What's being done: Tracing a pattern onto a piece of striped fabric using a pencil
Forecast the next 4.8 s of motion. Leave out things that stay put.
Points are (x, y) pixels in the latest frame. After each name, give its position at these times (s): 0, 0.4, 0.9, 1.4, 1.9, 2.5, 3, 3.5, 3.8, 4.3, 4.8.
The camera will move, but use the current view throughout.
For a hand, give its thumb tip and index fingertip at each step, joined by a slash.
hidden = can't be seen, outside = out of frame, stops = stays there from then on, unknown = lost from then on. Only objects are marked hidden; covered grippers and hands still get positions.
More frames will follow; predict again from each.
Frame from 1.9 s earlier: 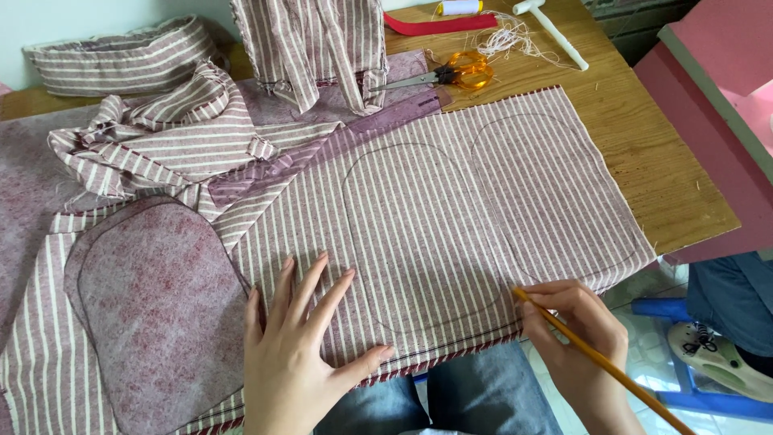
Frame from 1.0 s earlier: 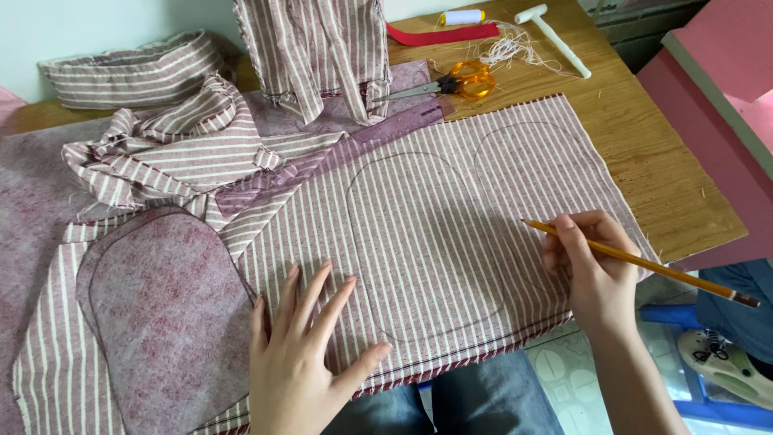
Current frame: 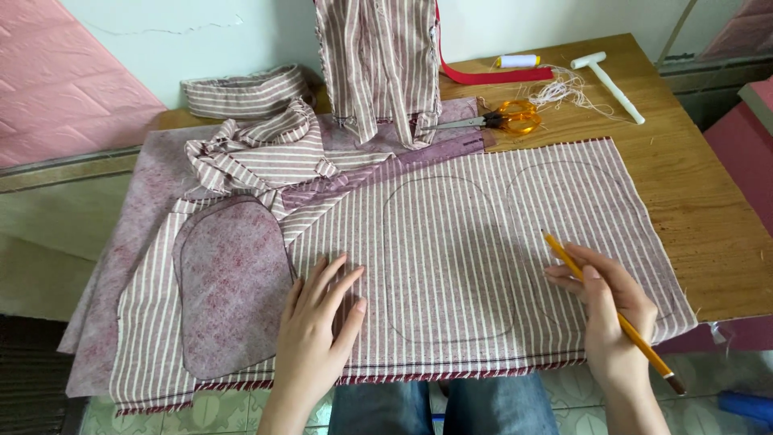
orange pencil: (610, 309) (602, 304) (704, 209) (678, 219) (655, 216) (655, 216) (655, 216) (655, 216) (655, 216) (669, 213) (670, 207)
right hand: (590, 270)/(568, 249) (580, 266)/(576, 261) (686, 224)/(692, 185) (719, 230)/(665, 198) (690, 216)/(689, 190) (658, 234)/(669, 194) (660, 233)/(668, 201) (660, 233)/(665, 204) (659, 234)/(666, 205) (684, 225)/(682, 200) (677, 225)/(676, 205)

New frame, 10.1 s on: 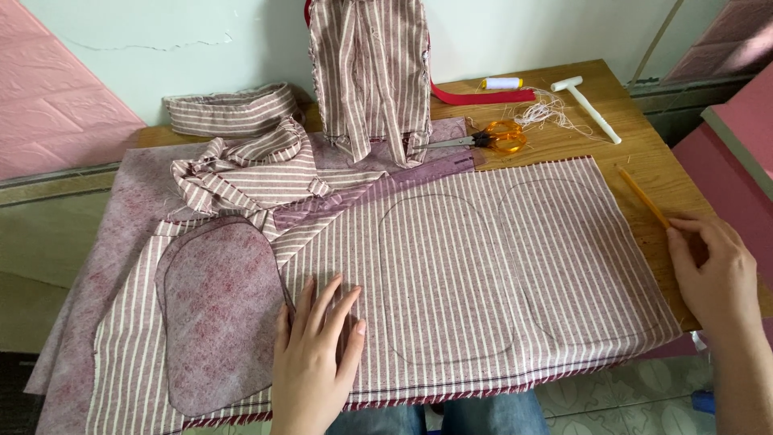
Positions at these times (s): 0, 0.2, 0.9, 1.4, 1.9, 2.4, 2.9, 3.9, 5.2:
orange pencil: (658, 214) (661, 216) (655, 217) (662, 212) (663, 211) (657, 220) (658, 220) (591, 140) (581, 196)
left hand: (363, 328)/(359, 290) (363, 327)/(361, 290) (364, 328)/(359, 291) (363, 328)/(359, 291) (363, 328)/(359, 291) (365, 328)/(361, 292) (366, 326)/(347, 280) (364, 328)/(356, 290) (368, 326)/(360, 291)
right hand: (674, 232)/(671, 225) (676, 230)/(672, 224) (671, 234)/(667, 228) (678, 231)/(675, 224) (678, 231)/(678, 225) (672, 233)/(669, 227) (676, 234)/(677, 234) (600, 153)/(598, 143) (545, 172)/(575, 202)

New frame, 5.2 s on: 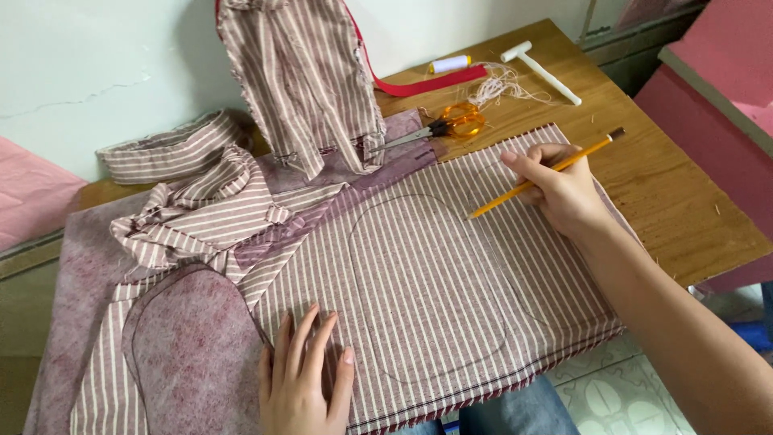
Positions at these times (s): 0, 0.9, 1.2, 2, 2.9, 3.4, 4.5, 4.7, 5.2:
orange pencil: (545, 174) (569, 208) (582, 208) (574, 227) (570, 230) (571, 229) (571, 231) (572, 231) (597, 233)
right hand: (503, 156)/(540, 181) (507, 202)/(517, 234) (514, 207)/(528, 228) (516, 210)/(521, 242) (513, 218)/(520, 248) (514, 221)/(521, 248) (514, 225)/(528, 252) (516, 226)/(525, 256) (533, 219)/(536, 251)

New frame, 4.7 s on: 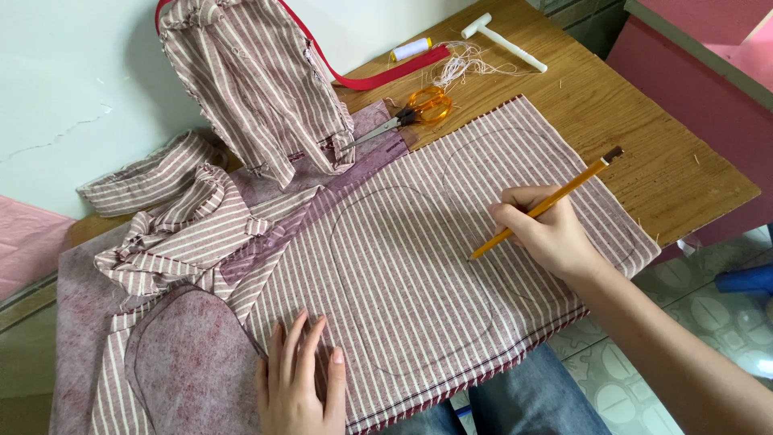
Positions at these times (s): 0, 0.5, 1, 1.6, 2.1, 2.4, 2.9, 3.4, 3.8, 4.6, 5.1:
orange pencil: (546, 204) (569, 203) (559, 219) (577, 227) (568, 234) (567, 235) (571, 236) stops
right hand: (490, 207)/(503, 236) (505, 197)/(512, 229) (498, 216)/(506, 245) (515, 221)/(516, 250) (502, 227)/(518, 261) (506, 233)/(524, 264) (506, 227)/(515, 260) (506, 232)/(516, 267) (506, 235)/(518, 271) (505, 239)/(535, 267) (506, 239)/(530, 267)

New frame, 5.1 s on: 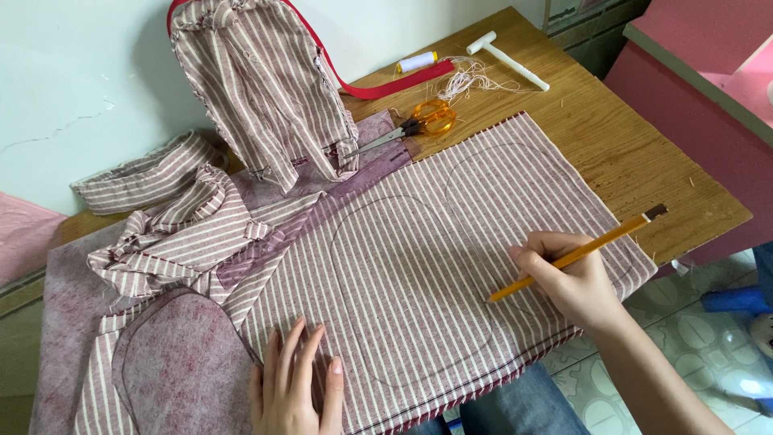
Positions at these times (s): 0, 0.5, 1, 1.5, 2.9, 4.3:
orange pencil: (576, 255) (575, 255) (571, 253) (570, 250) (575, 230) (416, 237)
right hand: (510, 251)/(533, 279) (509, 250)/(539, 279) (511, 248)/(539, 277) (509, 246)/(533, 277) (541, 200)/(524, 211) (421, 202)/(410, 236)

